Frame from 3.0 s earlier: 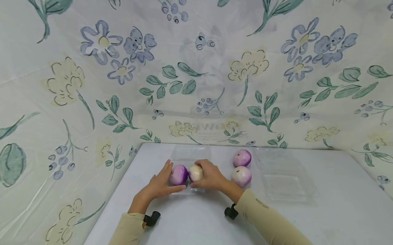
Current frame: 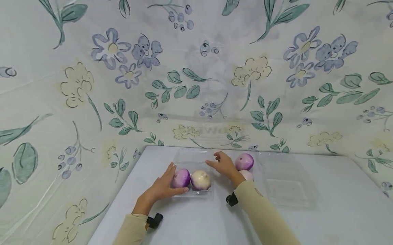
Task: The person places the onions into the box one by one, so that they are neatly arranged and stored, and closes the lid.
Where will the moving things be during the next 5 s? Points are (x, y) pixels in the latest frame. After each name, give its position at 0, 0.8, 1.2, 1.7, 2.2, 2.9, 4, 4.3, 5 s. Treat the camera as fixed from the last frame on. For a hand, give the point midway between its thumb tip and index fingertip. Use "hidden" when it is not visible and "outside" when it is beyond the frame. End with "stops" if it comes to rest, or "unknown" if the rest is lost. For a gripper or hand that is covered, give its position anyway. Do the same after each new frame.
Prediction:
cream-white onion: (201, 180) (201, 180) (201, 180) (201, 180) (201, 180) (201, 180) (201, 180) (202, 177) (208, 174)
purple onion: (181, 178) (181, 178) (181, 178) (181, 178) (181, 178) (181, 178) (181, 178) (183, 174) (189, 172)

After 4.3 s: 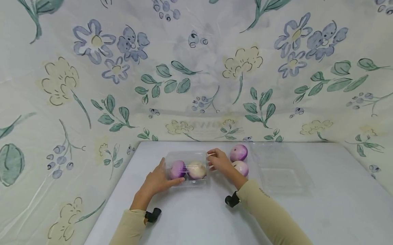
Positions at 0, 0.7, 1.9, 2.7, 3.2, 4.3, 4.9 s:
clear plastic clamshell box: (187, 169) (187, 169) (192, 169) (194, 168) (194, 165) (193, 161) (195, 161)
cream-white onion: (196, 171) (201, 168) (201, 168) (201, 168) (203, 165) (202, 159) (203, 160)
purple onion: (177, 169) (182, 167) (182, 167) (182, 167) (185, 164) (185, 159) (185, 160)
left hand: (164, 168) (156, 166) (161, 167) (163, 163) (175, 165) (171, 153) (160, 154)
right hand: (198, 155) (200, 157) (202, 168) (202, 164) (192, 164) (191, 157) (216, 153)

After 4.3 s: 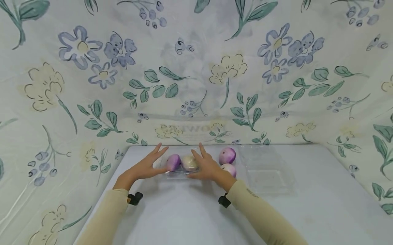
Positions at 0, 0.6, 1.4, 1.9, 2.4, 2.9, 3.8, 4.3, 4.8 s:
left hand: (160, 157) (148, 158) unknown
right hand: (180, 161) (205, 156) (231, 159) (247, 161) (258, 163) (260, 166) (266, 171) stops

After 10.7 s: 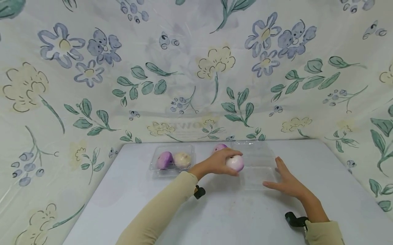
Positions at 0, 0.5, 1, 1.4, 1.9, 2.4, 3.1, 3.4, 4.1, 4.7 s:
pale purple-white onion: (235, 163) (242, 165) (248, 164) (250, 166) (255, 166) (258, 169) (261, 172) (262, 172) (264, 171) (265, 171)
left hand: (230, 164) (237, 165) (243, 165) (245, 165) (248, 166) (250, 169) (253, 170) (253, 170) (256, 169) (257, 168)

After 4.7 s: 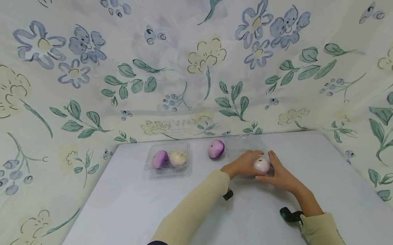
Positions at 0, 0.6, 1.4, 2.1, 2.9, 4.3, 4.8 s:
left hand: (254, 163) (251, 163) (249, 154) (241, 137) (222, 134) (213, 138) (212, 140)

